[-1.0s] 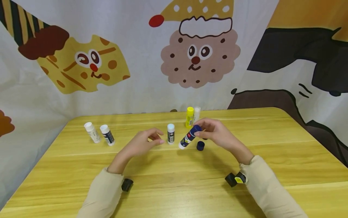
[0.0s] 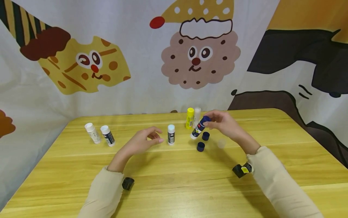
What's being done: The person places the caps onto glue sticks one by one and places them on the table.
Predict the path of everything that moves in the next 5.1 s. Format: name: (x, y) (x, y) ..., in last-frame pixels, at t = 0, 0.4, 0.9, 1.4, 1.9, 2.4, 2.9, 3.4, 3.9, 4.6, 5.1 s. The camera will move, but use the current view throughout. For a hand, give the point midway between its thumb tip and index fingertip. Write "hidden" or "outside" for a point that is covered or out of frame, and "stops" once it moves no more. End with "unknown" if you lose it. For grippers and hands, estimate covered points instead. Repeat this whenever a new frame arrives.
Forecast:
capped navy glue stick: (201, 127) (203, 125) (205, 122) (206, 120) (207, 119) (207, 118) stops
left hand: (163, 137) (164, 137) (165, 136) (167, 135) (168, 135) (170, 134) (170, 133) (171, 133) stops
right hand: (204, 121) (207, 120) (209, 117) (209, 114) (210, 113) (209, 113) (207, 112) stops

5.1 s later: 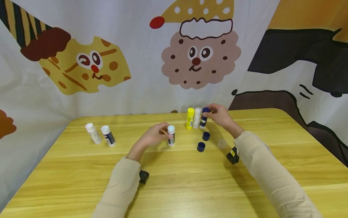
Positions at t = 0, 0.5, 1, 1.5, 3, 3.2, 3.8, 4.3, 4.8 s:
navy glue stick with white base: (171, 136) (169, 136) (166, 136) (164, 137) stops
right hand: (205, 112) (205, 111) (208, 110) (209, 113) (201, 139) (201, 142) (202, 145) (202, 147) (202, 149)

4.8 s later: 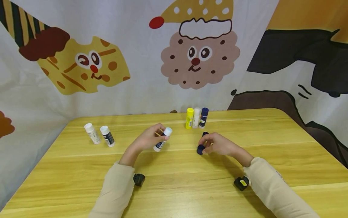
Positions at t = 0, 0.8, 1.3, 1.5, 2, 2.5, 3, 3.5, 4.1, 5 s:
navy glue stick with white base: (163, 139) (165, 140) (169, 141) (170, 141) (174, 141) (176, 141) (177, 142) (178, 143) stops
navy glue stick cap: (201, 149) (198, 145) (196, 142) (194, 140) (192, 139) (192, 139) (192, 140) stops
left hand: (169, 136) (171, 136) (176, 139) (178, 140) (181, 142) (183, 143) (184, 144) (184, 145) stops
right hand: (202, 149) (199, 146) (196, 142) (194, 141) (191, 140) (189, 140) (189, 142) (189, 143) (188, 144) (187, 145)

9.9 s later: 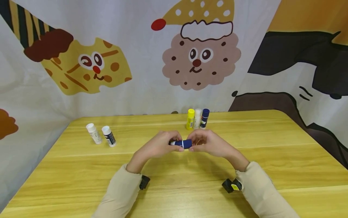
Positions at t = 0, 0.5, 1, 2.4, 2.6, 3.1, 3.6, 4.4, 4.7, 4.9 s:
navy glue stick with white base: (178, 144) (179, 144) (179, 144) (182, 144) (188, 144) (194, 139) (201, 134) (213, 122) (218, 119) (219, 120)
navy glue stick cap: (188, 144) (188, 144) (188, 144) (191, 138) (195, 135) (201, 131) (208, 125) (221, 114) (225, 113) (226, 112)
left hand: (184, 148) (184, 148) (184, 147) (184, 145) (182, 145) (179, 144) (172, 143) (159, 141) (153, 140) (149, 140)

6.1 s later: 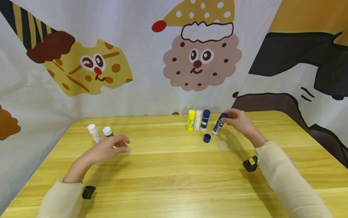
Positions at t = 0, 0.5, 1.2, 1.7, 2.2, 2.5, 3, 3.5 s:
navy glue stick with white base: (219, 125) (218, 124) (216, 122) stops
navy glue stick cap: (223, 117) (221, 116) (218, 114) (216, 113) stops
left hand: (131, 147) (123, 148) (119, 149) (114, 148) (109, 146) (107, 144) (105, 142) (105, 141)
right hand: (223, 117) (220, 117) (218, 116) (217, 115) (216, 115) (217, 115) (220, 114) (223, 117)

